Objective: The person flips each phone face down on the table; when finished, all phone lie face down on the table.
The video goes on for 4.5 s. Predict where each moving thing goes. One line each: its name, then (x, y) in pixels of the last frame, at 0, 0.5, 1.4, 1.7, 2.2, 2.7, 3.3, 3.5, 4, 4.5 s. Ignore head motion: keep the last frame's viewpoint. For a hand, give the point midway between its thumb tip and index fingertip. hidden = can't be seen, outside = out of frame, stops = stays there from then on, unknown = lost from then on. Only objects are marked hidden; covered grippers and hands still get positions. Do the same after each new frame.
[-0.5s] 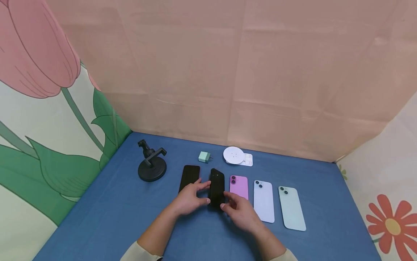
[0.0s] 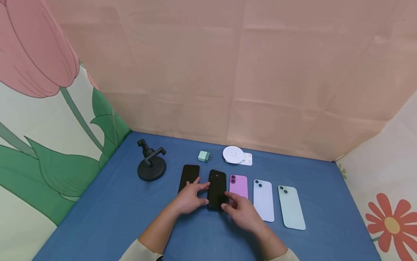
right hand: (220, 199) (220, 200) (220, 200) (219, 200) (219, 197) (208, 194) (201, 192) (198, 191) (194, 191) (193, 191)

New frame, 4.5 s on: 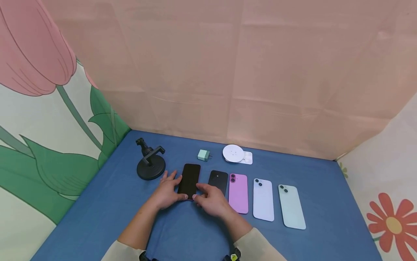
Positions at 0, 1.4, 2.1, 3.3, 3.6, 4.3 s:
pink phone: (189, 182) (196, 182) (198, 182) (199, 182) (198, 183) (196, 186)
left hand: (182, 186) (189, 188) (193, 189) (192, 188) (191, 186) (186, 187)

